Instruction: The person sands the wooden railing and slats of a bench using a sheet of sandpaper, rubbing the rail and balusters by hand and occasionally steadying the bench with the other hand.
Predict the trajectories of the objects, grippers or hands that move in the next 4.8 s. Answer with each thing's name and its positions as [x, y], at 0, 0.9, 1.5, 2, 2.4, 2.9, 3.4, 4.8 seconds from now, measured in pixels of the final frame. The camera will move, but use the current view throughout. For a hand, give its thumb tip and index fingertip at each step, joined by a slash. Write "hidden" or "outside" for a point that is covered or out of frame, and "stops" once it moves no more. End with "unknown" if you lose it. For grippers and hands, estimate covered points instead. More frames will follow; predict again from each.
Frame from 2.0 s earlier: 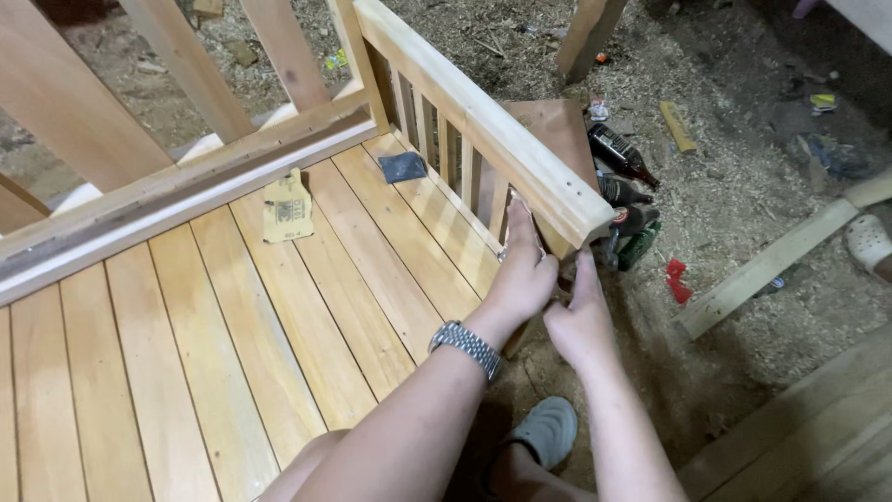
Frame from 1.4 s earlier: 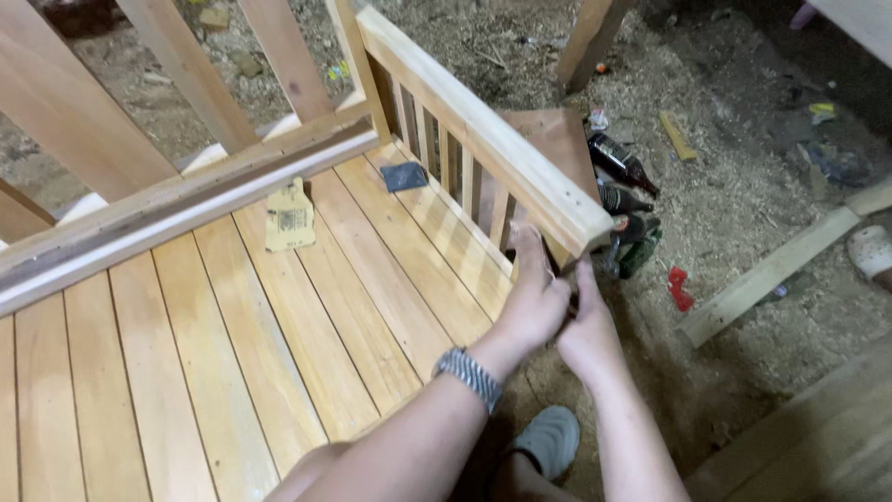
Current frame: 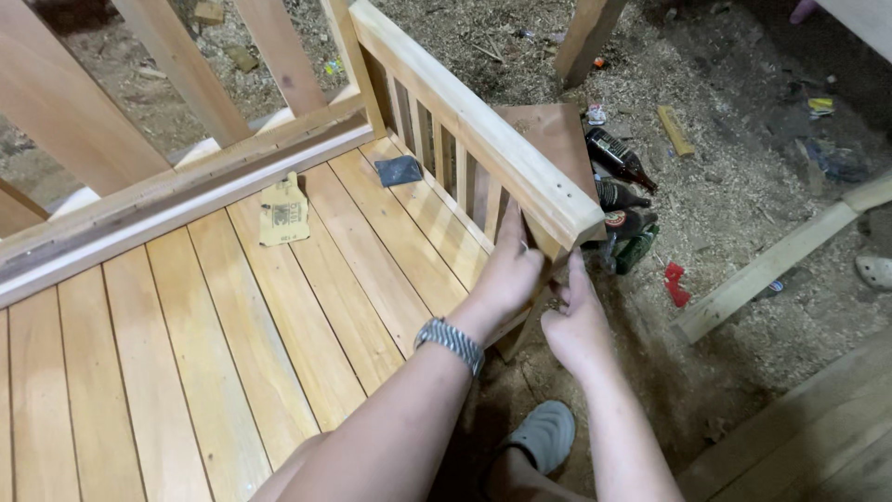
reddish sandpaper sheet with printed back: [524, 245] [534, 246] [514, 270] [510, 256] [519, 274] [523, 279] [472, 248] [507, 254]
left hand: [534, 259]/[518, 193] [549, 257]/[516, 196] [532, 279]/[504, 246] [528, 277]/[502, 238] [529, 273]/[533, 241] [532, 274]/[533, 281] [477, 234]/[482, 241] [536, 275]/[509, 223]

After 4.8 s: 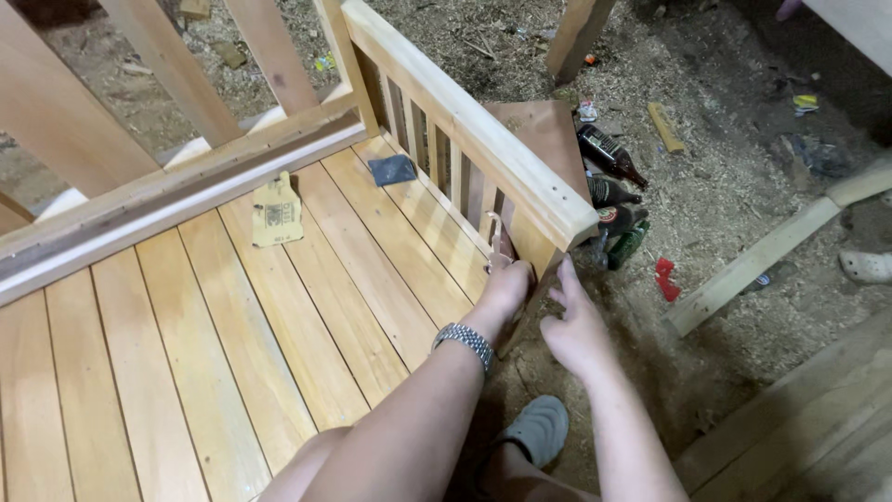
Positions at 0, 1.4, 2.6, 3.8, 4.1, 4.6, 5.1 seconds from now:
reddish sandpaper sheet with printed back: [500, 251] [544, 265] [529, 282] [511, 250] [528, 259] [550, 267] [553, 275]
left hand: [530, 272]/[502, 220] [583, 305]/[550, 263] [527, 235]/[509, 235] [527, 239]/[512, 243] [504, 216]/[549, 243] [515, 216]/[544, 241] [517, 210]/[522, 204]
right hand: [548, 321]/[571, 259] [618, 292]/[635, 256] [552, 261]/[563, 269] [538, 267]/[554, 290] [540, 269]/[550, 278] [550, 265]/[640, 276] [539, 280]/[617, 295]

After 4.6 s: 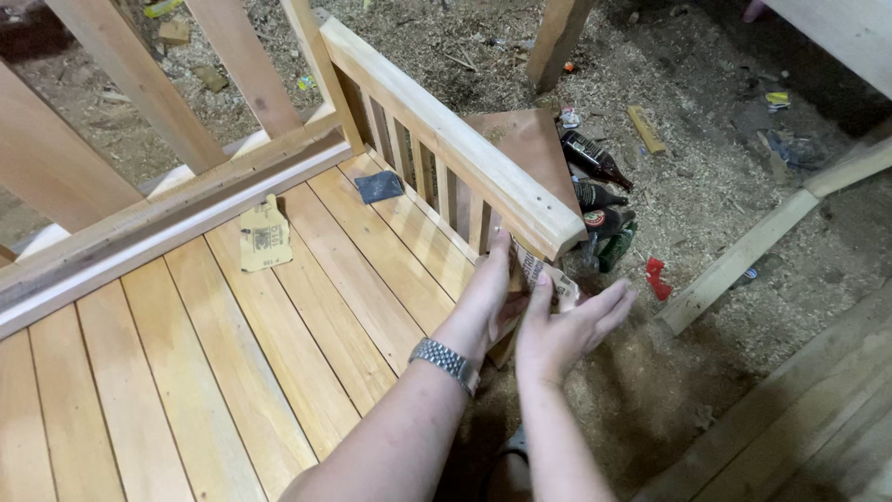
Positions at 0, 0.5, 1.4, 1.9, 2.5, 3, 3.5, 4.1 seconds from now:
reddish sandpaper sheet with printed back: [542, 276] [546, 283] [531, 258] [539, 273] [540, 280] [538, 283] [545, 280] [557, 270]
left hand: [505, 227]/[535, 250] [506, 220]/[511, 214] [507, 244]/[493, 259] [503, 228]/[515, 235] [507, 207]/[523, 220] [504, 204]/[525, 221] [508, 212]/[522, 215] [536, 282]/[523, 282]
right hand: [542, 273]/[632, 280] [532, 289]/[611, 299] [524, 237]/[545, 221] [511, 263]/[540, 240] [531, 268]/[560, 247] [504, 279]/[552, 255] [522, 279]/[537, 246] [575, 261]/[565, 243]

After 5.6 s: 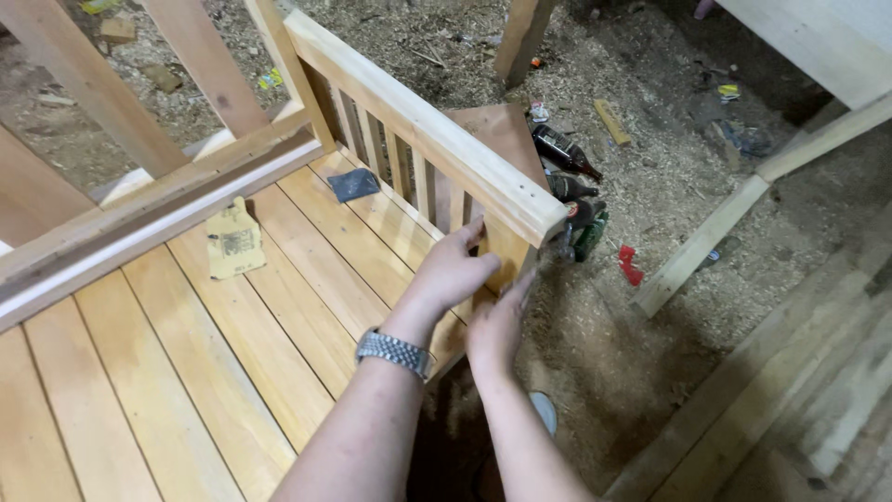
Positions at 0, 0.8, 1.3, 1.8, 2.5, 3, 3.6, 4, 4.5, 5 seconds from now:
reddish sandpaper sheet with printed back: [524, 275] [523, 259] [474, 294] [431, 324] [497, 234] [497, 229] [438, 204] [470, 220] [464, 221] [458, 208]
left hand: [494, 258]/[481, 216] [498, 257]/[488, 223] [493, 250]/[497, 237] [442, 279]/[436, 288] [511, 266]/[480, 215] [506, 256]/[496, 203] [444, 228]/[434, 184] [470, 239]/[460, 194] [474, 235]/[460, 192] [480, 226]/[448, 194]
right hand: [489, 303]/[538, 269] [494, 271]/[546, 234] [524, 351]/[530, 306] [543, 287]/[548, 270] [526, 277]/[537, 223] [534, 283]/[546, 225] [516, 260]/[538, 216] [517, 279]/[533, 244] [512, 278]/[531, 240] [516, 280]/[542, 238]

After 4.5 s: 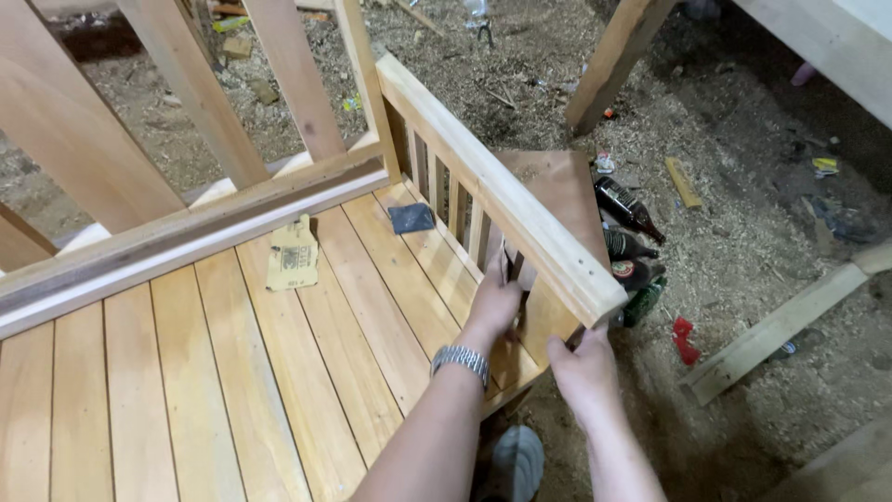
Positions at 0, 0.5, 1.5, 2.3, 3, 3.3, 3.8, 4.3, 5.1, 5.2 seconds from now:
left hand: [517, 283]/[510, 237] [525, 274]/[498, 236] [524, 270]/[508, 221] [518, 279]/[521, 261] [500, 272]/[498, 232] [516, 289]/[499, 238] [507, 278]/[507, 216] [509, 267]/[505, 212] [508, 283]/[499, 223] [505, 287]/[499, 229]
right hand: [551, 335]/[576, 299] [555, 338]/[589, 298] [556, 338]/[590, 299] [556, 335]/[590, 294] [550, 340]/[575, 319] [548, 339]/[580, 308] [544, 340]/[580, 306] [547, 339]/[578, 313] stops

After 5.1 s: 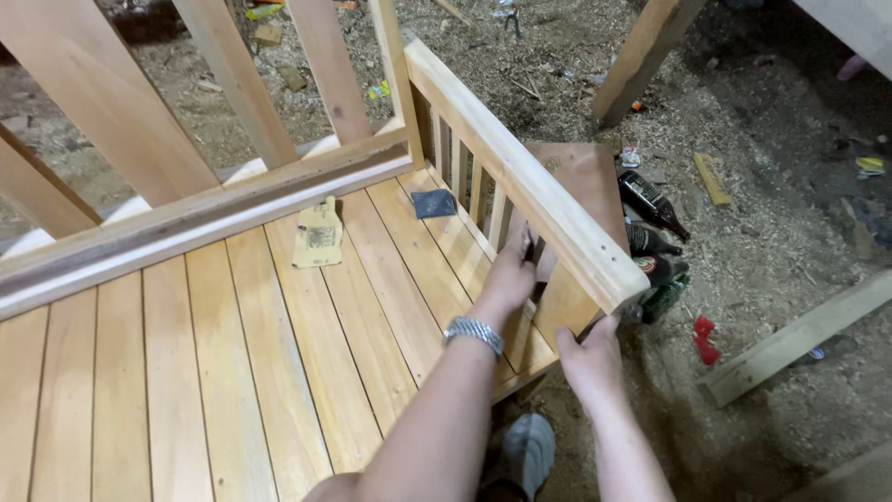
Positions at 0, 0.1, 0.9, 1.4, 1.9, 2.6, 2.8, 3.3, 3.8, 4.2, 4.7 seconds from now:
reddish sandpaper sheet with printed back: [528, 245] [526, 246] [518, 249] [518, 266] [512, 275] [500, 319] [509, 306] [557, 282] [549, 269] [545, 267] [560, 264]
left hand: [526, 273]/[520, 213] [523, 277]/[519, 219] [519, 271]/[519, 238] [525, 267]/[528, 238] [510, 269]/[514, 247] [506, 280]/[513, 291] [512, 280]/[509, 286] [441, 316]/[440, 271] [446, 322]/[444, 273] stops
right hand: [561, 329]/[593, 308] [560, 328]/[594, 306] [562, 329]/[596, 306] [560, 329]/[597, 303] [556, 326]/[596, 295] [550, 339]/[528, 297] [512, 306]/[511, 290] [526, 283]/[575, 264] [516, 272]/[579, 251] [517, 268]/[582, 238] [524, 270]/[573, 252]

